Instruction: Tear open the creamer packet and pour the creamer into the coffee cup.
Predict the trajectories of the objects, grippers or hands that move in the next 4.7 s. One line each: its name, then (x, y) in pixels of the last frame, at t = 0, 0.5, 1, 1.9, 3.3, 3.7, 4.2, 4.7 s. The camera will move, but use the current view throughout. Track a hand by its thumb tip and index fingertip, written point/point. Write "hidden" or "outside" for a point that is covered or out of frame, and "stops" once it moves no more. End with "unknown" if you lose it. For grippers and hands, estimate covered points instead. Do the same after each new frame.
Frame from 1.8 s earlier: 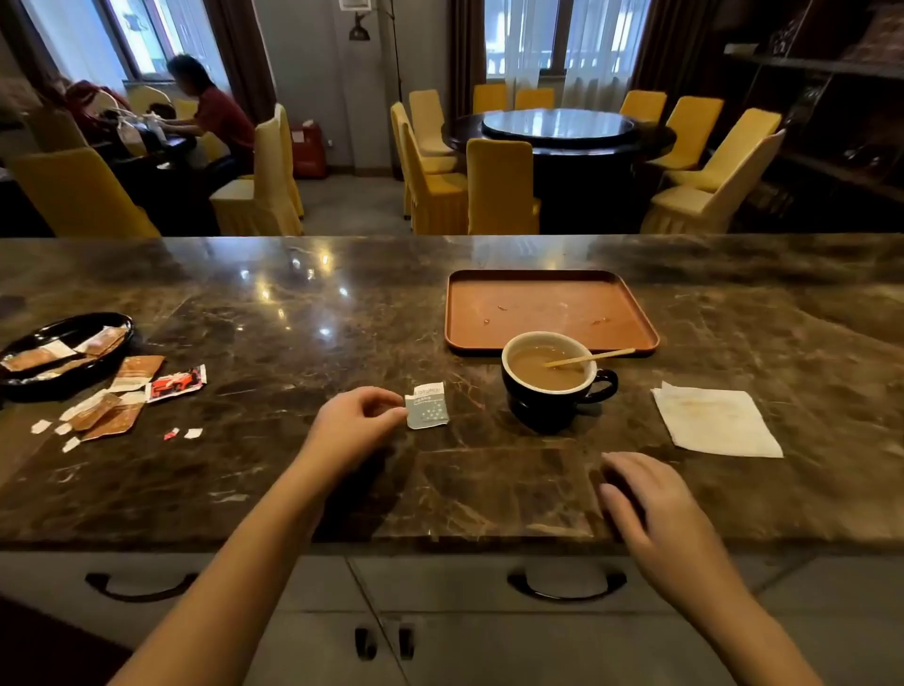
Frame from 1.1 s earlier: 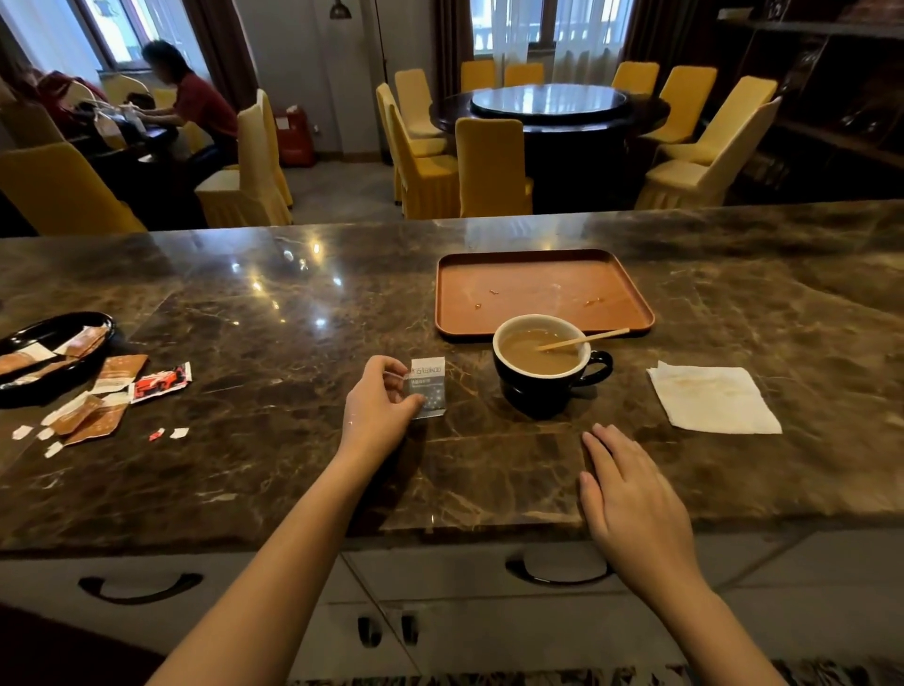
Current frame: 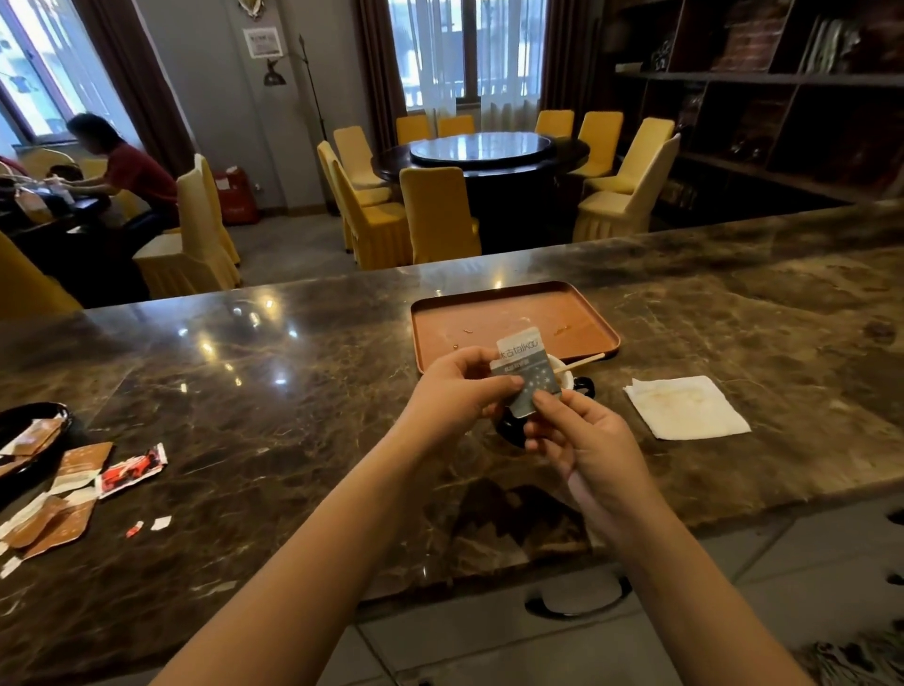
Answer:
grey and white creamer packet: (527, 371) (546, 332) (532, 335) (519, 334) (524, 330) stops
left hand: (518, 381)/(520, 367) (546, 314)/(538, 324) (530, 331)/(521, 340) (520, 338)/(512, 347) (525, 335)/(518, 344) (525, 334)/(516, 345) (508, 334)/(509, 307) (510, 323)/(509, 316)
right hand: (537, 396)/(523, 386) (556, 329)/(560, 338) (541, 316)/(538, 325) (530, 339)/(529, 339) (535, 332)/(535, 334) (537, 333)/(534, 333) (536, 333)/(536, 340) (541, 321)/(538, 343)

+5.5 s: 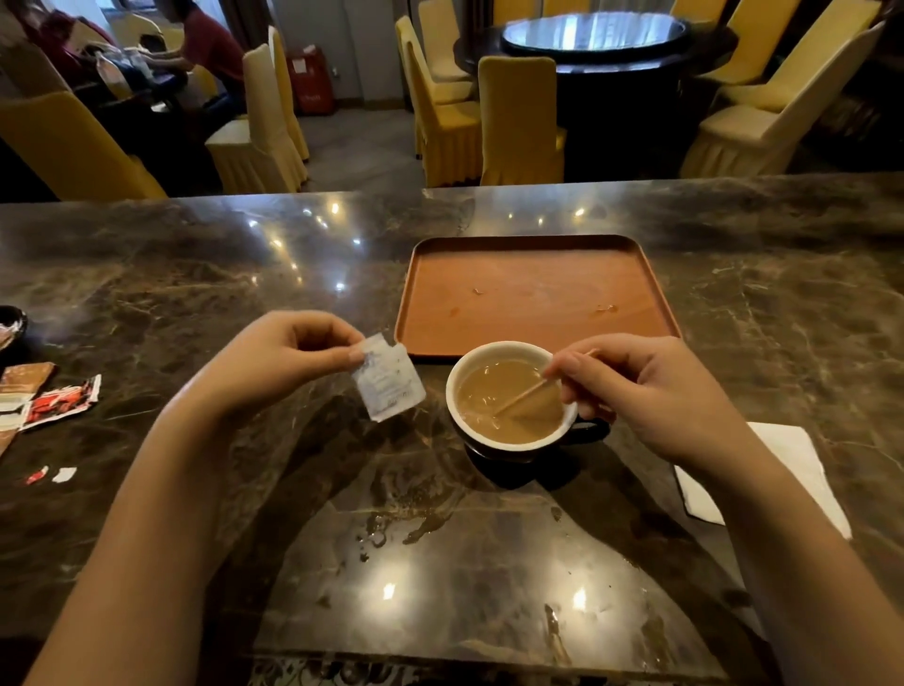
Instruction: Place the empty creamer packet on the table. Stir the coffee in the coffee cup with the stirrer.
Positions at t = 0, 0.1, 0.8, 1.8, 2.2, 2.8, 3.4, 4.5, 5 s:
wooden stirrer: (541, 385) (560, 391) (584, 378) (567, 397) (547, 369) (600, 359) (642, 387) (641, 427) (693, 469)
left hand: (366, 355)/(377, 351) (364, 362)/(374, 360) (346, 343)/(348, 324) (344, 393)/(324, 353) stops
right hand: (560, 358)/(538, 371) (572, 360)/(553, 379) (597, 341)/(580, 363) (572, 352)/(554, 380) (547, 347)/(529, 360) (629, 324)/(594, 338) (685, 367)/(651, 372) (693, 490)/(673, 467) (755, 571)/(741, 542)

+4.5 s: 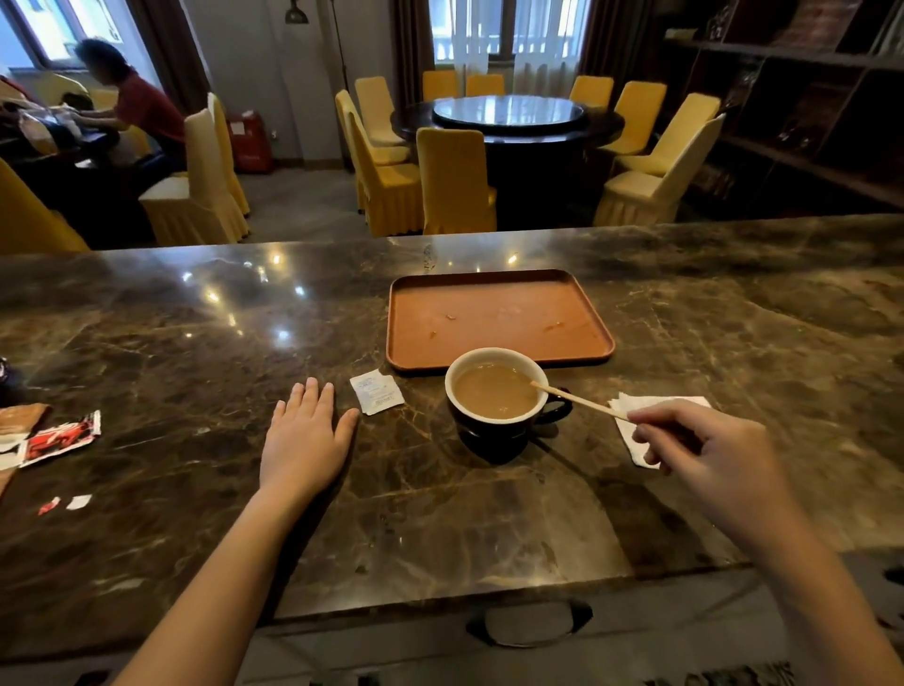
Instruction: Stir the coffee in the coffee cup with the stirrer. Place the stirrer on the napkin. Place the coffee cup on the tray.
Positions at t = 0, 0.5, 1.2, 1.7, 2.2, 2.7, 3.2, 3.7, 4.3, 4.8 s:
wooden stirrer: (595, 406) (636, 431) (660, 444) (656, 457) (653, 452) (660, 479) stops
black coffee cup: (497, 399) (497, 399) (497, 399) (497, 399) (497, 399) (496, 400) (497, 400) (498, 378) (496, 304) (485, 300)
right hand: (637, 433)/(622, 416) (682, 479)/(671, 457) (683, 478)/(683, 462) (669, 500)/(669, 485) (670, 470)/(672, 466) (553, 392)/(542, 389) (551, 390)/(548, 412) (548, 375)/(542, 391) (541, 308)/(543, 323) (526, 300)/(535, 315)

